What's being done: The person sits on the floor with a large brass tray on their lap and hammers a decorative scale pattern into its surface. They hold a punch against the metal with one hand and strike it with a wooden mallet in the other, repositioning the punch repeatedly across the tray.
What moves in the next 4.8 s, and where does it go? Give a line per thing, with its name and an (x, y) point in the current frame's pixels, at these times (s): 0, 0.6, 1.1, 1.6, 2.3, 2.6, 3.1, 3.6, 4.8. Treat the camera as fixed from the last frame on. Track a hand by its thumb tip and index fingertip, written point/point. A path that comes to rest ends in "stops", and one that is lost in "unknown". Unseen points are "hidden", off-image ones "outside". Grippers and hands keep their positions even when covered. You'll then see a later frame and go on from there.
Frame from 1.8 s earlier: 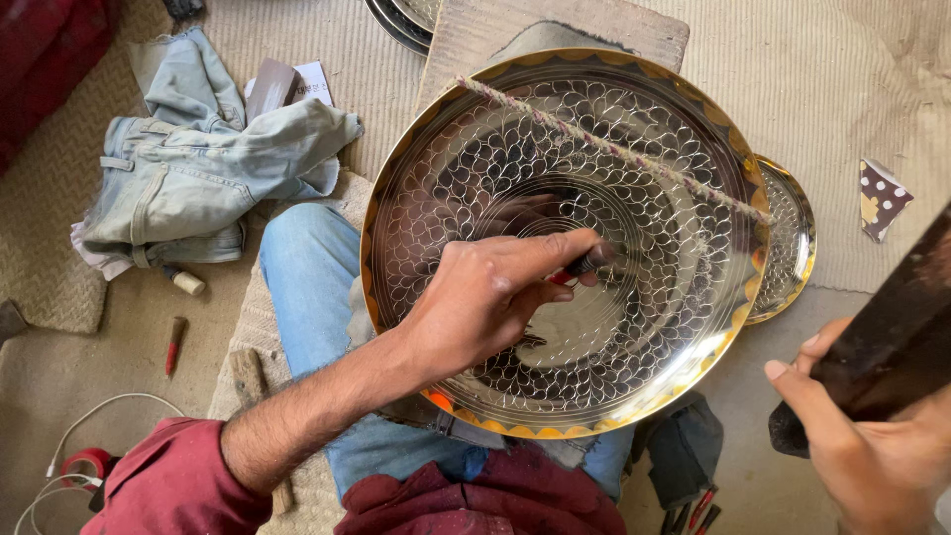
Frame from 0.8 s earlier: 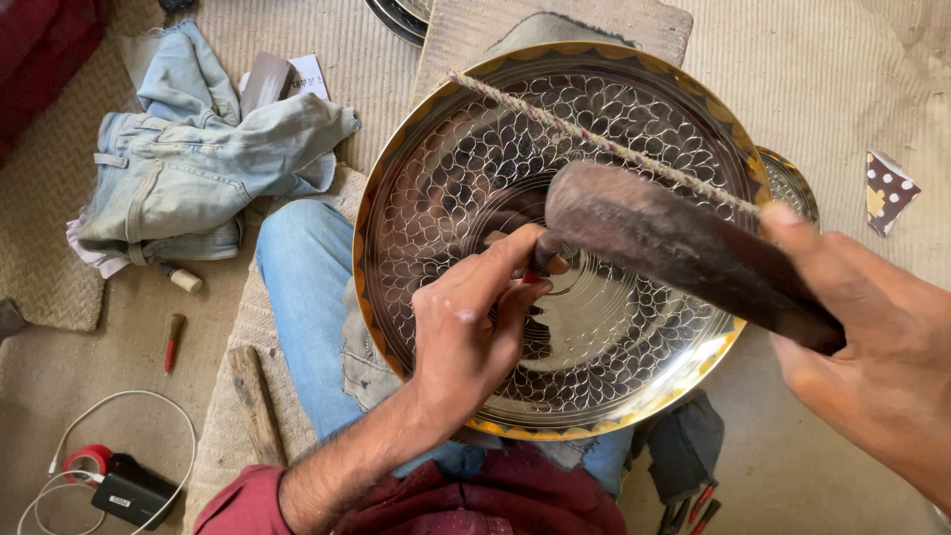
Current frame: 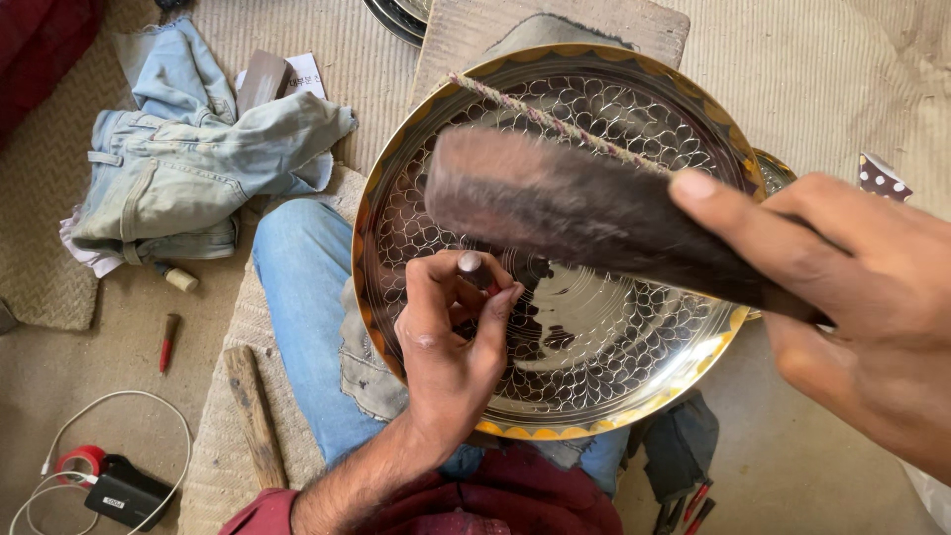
left hand: (507, 284)/(473, 264) (527, 256)/(520, 214) (592, 316)/(652, 272) (591, 328)/(662, 298) (575, 340)/(657, 326) (582, 347)/(665, 345) (591, 332)/(662, 299) (588, 336)/(658, 311) (572, 254)/(551, 193)
right hand: (781, 308)/(680, 198) (733, 347)/(820, 276) (633, 420)/(689, 393) (746, 467)/(744, 471) (646, 424)/(718, 402) (645, 430)/(725, 410) (671, 420)/(768, 409) (669, 418)/(737, 382) (621, 384)/(655, 367)

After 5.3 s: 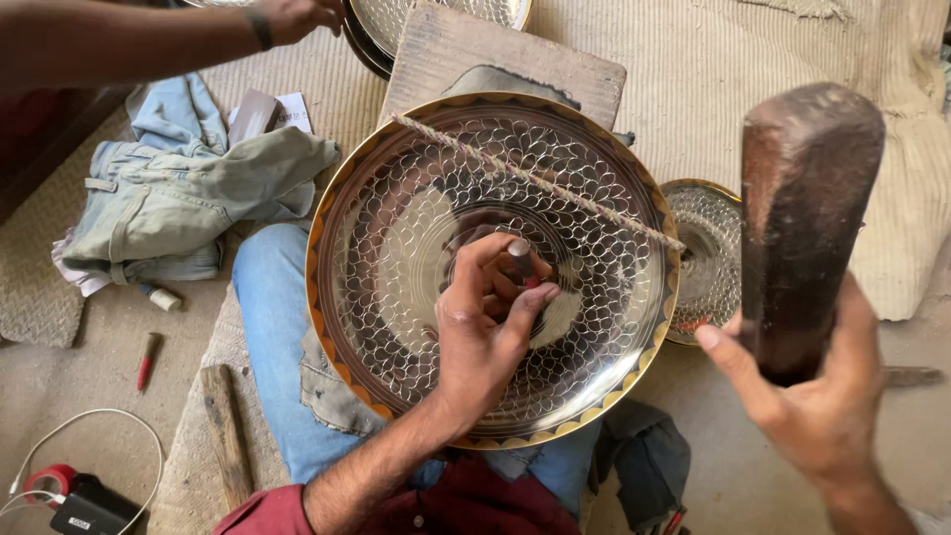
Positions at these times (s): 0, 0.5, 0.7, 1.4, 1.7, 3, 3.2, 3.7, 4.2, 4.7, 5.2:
left hand: (542, 284)/(519, 240) (551, 285)/(531, 246) (564, 284)/(557, 237) (592, 319)/(632, 265) (589, 323)/(648, 287) (543, 282)/(553, 239) (537, 286)/(529, 237) (541, 293)/(518, 257) (560, 292)/(575, 257) (585, 324)/(623, 268) (594, 343)/(653, 306)
right hand: (708, 336)/(786, 257) (743, 305)/(699, 193) (768, 310)/(697, 199) (729, 376)/(764, 279) (714, 398)/(767, 331) (733, 313)/(694, 196) (765, 305)/(687, 201) (788, 301)/(684, 187) (766, 336)/(725, 224) (724, 373)/(779, 282) (698, 404)/(764, 349)

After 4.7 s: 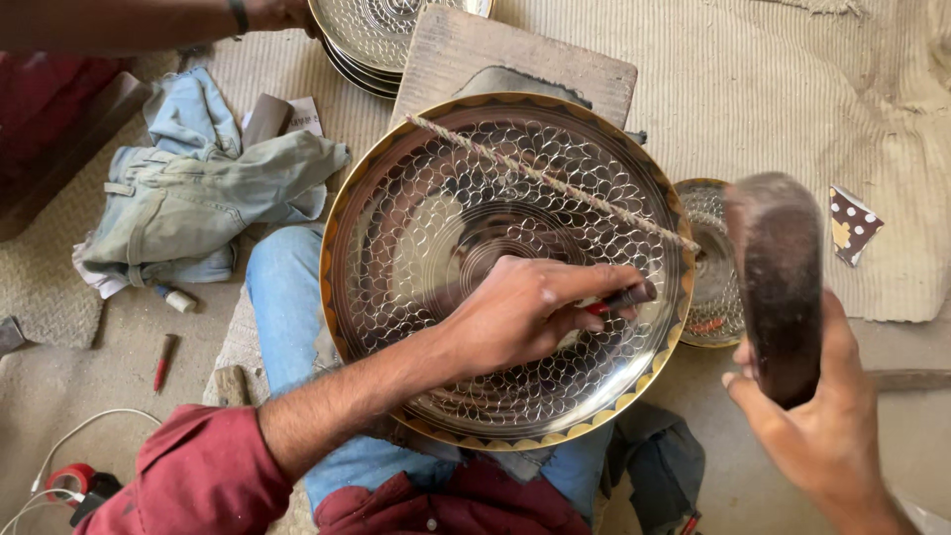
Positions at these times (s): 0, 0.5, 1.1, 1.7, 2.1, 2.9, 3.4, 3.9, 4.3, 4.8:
left hand: (596, 325)/(634, 270) (605, 344)/(665, 308) (589, 351)/(671, 346) (596, 304)/(625, 252) (588, 303)/(617, 251) (573, 288)/(582, 244) (563, 290)/(547, 247) (572, 292)/(589, 246) (595, 327)/(636, 273) (604, 349)/(672, 324)
right hand: (737, 375)/(794, 283) (711, 407)/(779, 351) (711, 422)/(789, 379) (767, 373)/(870, 320) (748, 353)/(804, 252) (774, 315)/(738, 211) (800, 294)/(712, 191) (779, 316)/(756, 197) (723, 388)/(777, 308) (684, 427)/(759, 379)

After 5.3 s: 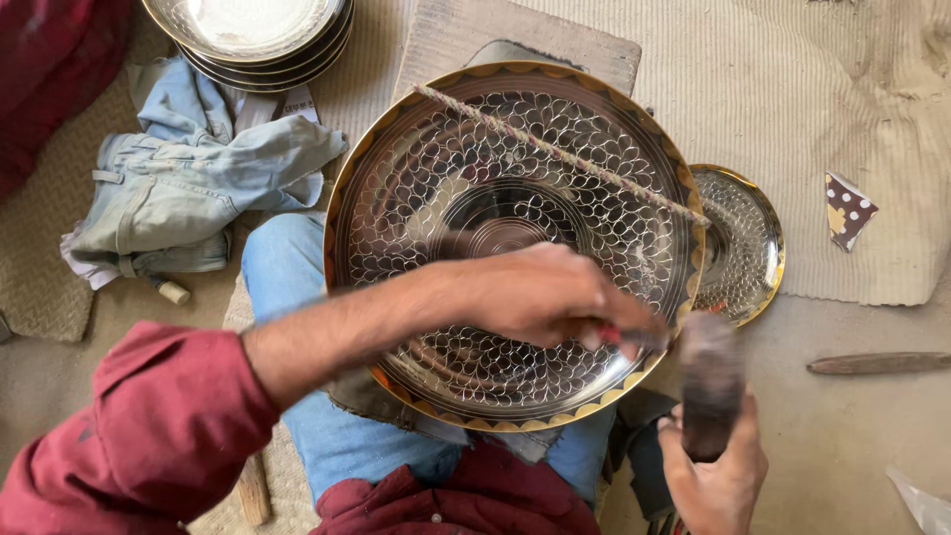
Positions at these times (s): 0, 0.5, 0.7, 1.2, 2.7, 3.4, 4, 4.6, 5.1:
left hand: (607, 341)/(681, 339) (592, 295)/(624, 234) (589, 303)/(632, 241) (558, 280)/(583, 225) (597, 302)/(648, 257) (566, 303)/(605, 246) (566, 303)/(596, 246) (592, 359)/(666, 335) (582, 378)/(651, 385)
right hand: (669, 422)/(737, 383) (749, 368)/(873, 325) (735, 363)/(801, 291) (747, 312)/(748, 189) (660, 429)/(753, 385) (739, 368)/(772, 269) (755, 363)/(760, 251) (665, 441)/(781, 418) (652, 444)/(745, 423)

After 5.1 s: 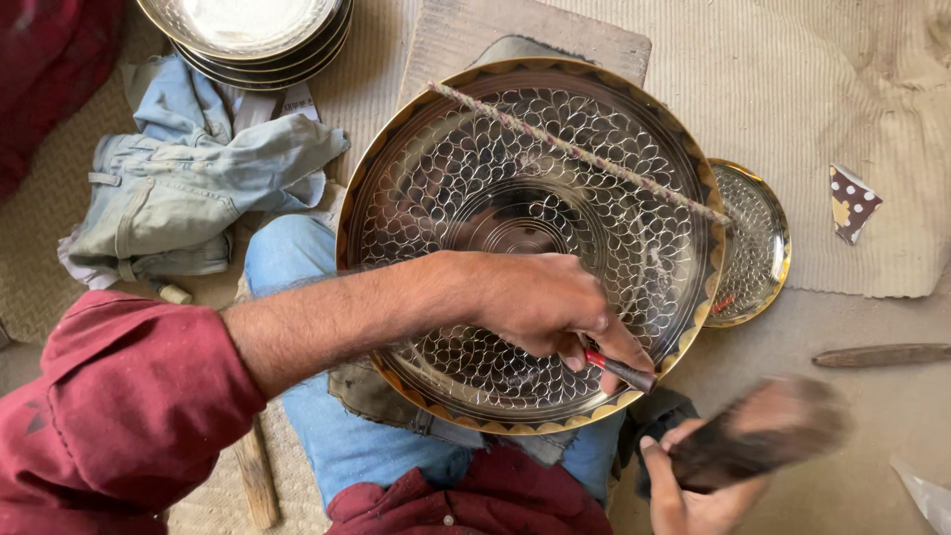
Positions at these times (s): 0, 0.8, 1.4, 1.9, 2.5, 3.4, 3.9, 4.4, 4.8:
left hand: (588, 375)/(657, 381) (568, 304)/(614, 263) (544, 300)/(575, 244) (579, 346)/(645, 327) (561, 346)/(637, 359) (545, 298)/(588, 245) (571, 326)/(630, 289) (567, 373)/(639, 373) (575, 312)/(630, 279)
right hand: (656, 438)/(749, 417) (703, 385)/(785, 302) (723, 351)/(787, 226) (661, 428)/(726, 384) (638, 435)/(706, 418) (718, 368)/(715, 275) (694, 405)/(748, 332) (647, 427)/(696, 404) (655, 423)/(741, 394)

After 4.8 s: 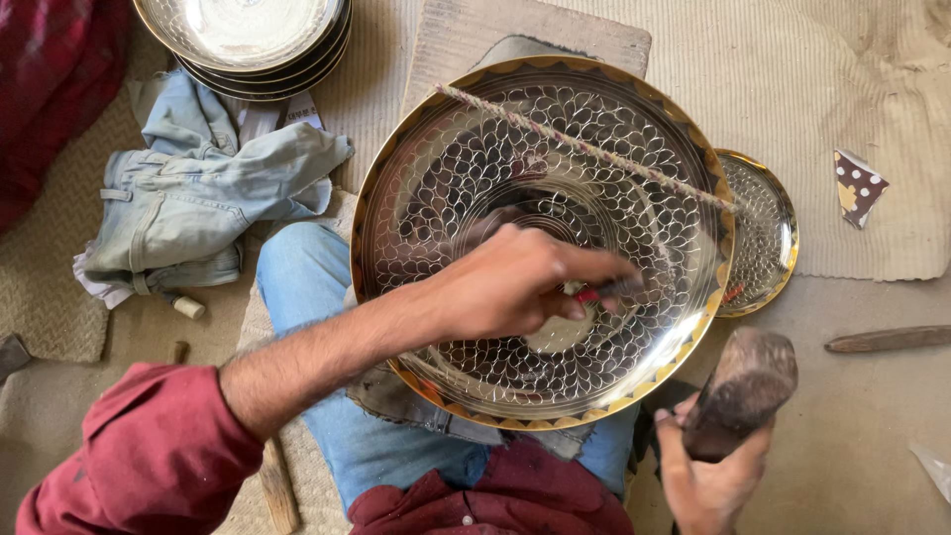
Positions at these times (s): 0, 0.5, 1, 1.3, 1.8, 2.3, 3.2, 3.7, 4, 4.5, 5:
left hand: (583, 308)/(638, 273) (575, 331)/(628, 285) (535, 299)/(569, 251) (516, 301)/(518, 259) (577, 278)/(613, 233) (603, 318)/(676, 294) (605, 282)/(659, 236) (561, 266)/(603, 205) (567, 261)/(597, 208) (609, 295)/(655, 235) (604, 328)/(682, 311)
right hand: (668, 416)/(754, 384) (697, 392)/(762, 323) (738, 360)/(705, 265) (723, 337)/(691, 237) (654, 376)/(715, 372) (633, 434)/(693, 407) (718, 384)/(804, 321) (741, 341)/(824, 221) (778, 352)/(755, 250) (776, 363)/(856, 349) (679, 426)/(787, 392)

